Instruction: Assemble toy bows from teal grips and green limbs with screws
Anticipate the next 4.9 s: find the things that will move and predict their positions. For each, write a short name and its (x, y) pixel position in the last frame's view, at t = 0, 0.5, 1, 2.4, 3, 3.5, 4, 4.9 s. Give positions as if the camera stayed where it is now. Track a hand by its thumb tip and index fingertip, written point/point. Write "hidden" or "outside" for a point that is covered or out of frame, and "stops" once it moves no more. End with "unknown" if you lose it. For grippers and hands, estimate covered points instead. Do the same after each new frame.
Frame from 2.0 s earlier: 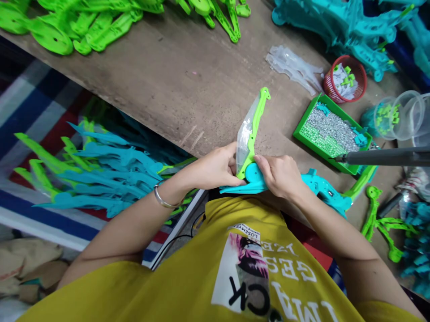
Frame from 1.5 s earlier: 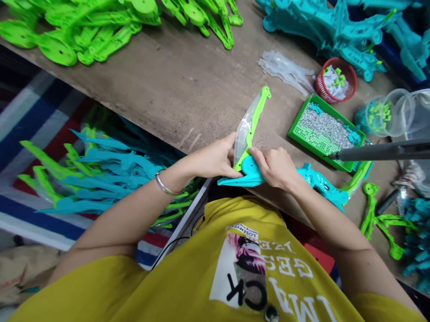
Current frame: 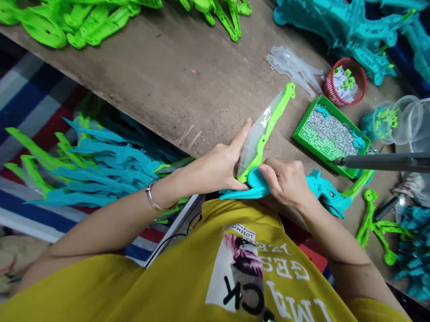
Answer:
teal toy bow with green limbs: (312, 182) (310, 181) (309, 171) (318, 171) (315, 169) (312, 178) (306, 170) (311, 169)
grey electric screwdriver: (393, 162) (393, 162) (393, 162) (419, 126) (386, 119) (357, 152) (367, 134) (379, 114)
left hand: (252, 188)/(248, 123) (245, 184)/(247, 133) (255, 164)/(245, 166) (251, 155)/(245, 153) (250, 155)/(245, 151) (248, 155)/(246, 154) stops
right hand: (257, 165)/(265, 178) (256, 159)/(265, 175) (257, 138)/(263, 152) (375, 110)/(368, 108) (348, 106)/(343, 111) (300, 144)/(295, 130) unknown

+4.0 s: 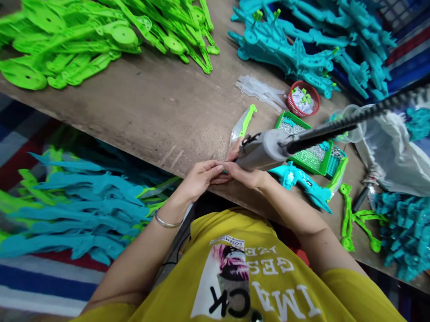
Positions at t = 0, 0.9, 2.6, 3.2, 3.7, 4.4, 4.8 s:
grey electric screwdriver: (314, 139) (325, 122) (386, 159) (359, 152) (358, 153) outside (395, 245)

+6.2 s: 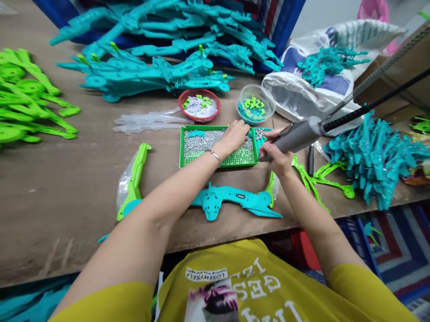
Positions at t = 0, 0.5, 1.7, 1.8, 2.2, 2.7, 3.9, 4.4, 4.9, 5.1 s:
grey electric screwdriver: (296, 137) (281, 135) (315, 188) (307, 189) (291, 197) (286, 190) (274, 135) (284, 181) (265, 181) (255, 175)
left hand: (246, 138)/(247, 135) (233, 157)/(237, 154) (239, 194)/(239, 194) (238, 195)/(239, 196) (237, 196)/(239, 197) (239, 203)/(239, 199) (242, 214)/(249, 202) (242, 215)/(249, 201) (242, 213)/(248, 205) (242, 211)/(250, 203)
right hand: (262, 143)/(265, 136) (254, 138)/(258, 136) (264, 194)/(266, 180) (259, 195)/(261, 183) (250, 205)/(253, 194) (248, 208)/(249, 194) (244, 141)/(248, 138) (242, 191)/(245, 181) (224, 200)/(233, 192) (226, 205)/(227, 193)

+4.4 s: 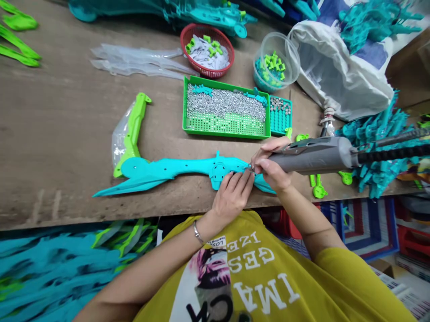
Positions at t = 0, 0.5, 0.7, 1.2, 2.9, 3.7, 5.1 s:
teal toy bow with green limbs: (214, 169) (215, 170) (215, 168) (208, 167) (209, 167) (193, 161) (194, 161)
grey electric screwdriver: (309, 156) (283, 154) (275, 146) (309, 107) (276, 150) (288, 100) (329, 160)
left hand: (246, 187)/(255, 175) (246, 186)/(253, 179) (247, 184)/(255, 177) (236, 172)/(231, 158) (235, 169)/(230, 156) (246, 184)/(231, 153) (248, 180)/(235, 151)
right hand: (259, 161)/(260, 152) (236, 169)/(244, 163) (238, 174)/(239, 162) (273, 109)/(274, 116) (232, 165)/(236, 159) (258, 101)/(258, 103) (279, 159)/(286, 150)

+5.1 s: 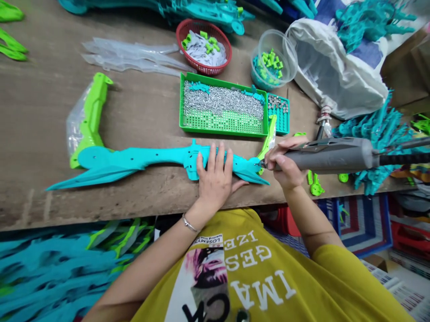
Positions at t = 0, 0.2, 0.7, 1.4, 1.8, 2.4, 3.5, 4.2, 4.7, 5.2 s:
teal toy bow with green limbs: (191, 159) (192, 159) (193, 160) (230, 170) (235, 166) (234, 167) (235, 163) stops
grey electric screwdriver: (326, 157) (319, 157) (308, 139) (320, 112) (281, 95) (275, 91) (302, 95) (287, 82) (309, 164) (288, 152)
left hand: (246, 178)/(233, 149) (247, 178)/(233, 149) (236, 182)/(221, 146) (236, 186)/(227, 146) (241, 185)/(223, 151) (242, 184)/(222, 151) (242, 180)/(223, 148) stops
right hand: (277, 157)/(284, 148) (269, 159)/(276, 153) (261, 163)/(260, 149) (270, 113)/(270, 111) (248, 96)/(250, 96) (243, 94)/(244, 93) (250, 108)/(251, 99) (248, 84)/(251, 91) (258, 169)/(262, 157) (245, 169)/(246, 162)

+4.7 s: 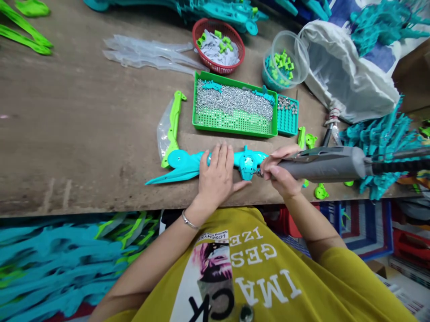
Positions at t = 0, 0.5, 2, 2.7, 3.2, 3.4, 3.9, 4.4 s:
grey electric screwdriver: (321, 165) (300, 153) (270, 134) (263, 84) (251, 85) (255, 84) (245, 127) (232, 130)
left hand: (250, 179)/(231, 146) (249, 178)/(231, 145) (210, 170)/(196, 149) (209, 171)/(193, 146) (196, 176)/(164, 153) stops
right hand: (270, 168)/(274, 157) (256, 168)/(257, 161) (224, 146)/(228, 133) (218, 91)/(225, 84) (209, 93)/(219, 92) (212, 90)/(220, 89) (191, 148)/(197, 135) (182, 161)/(191, 145)

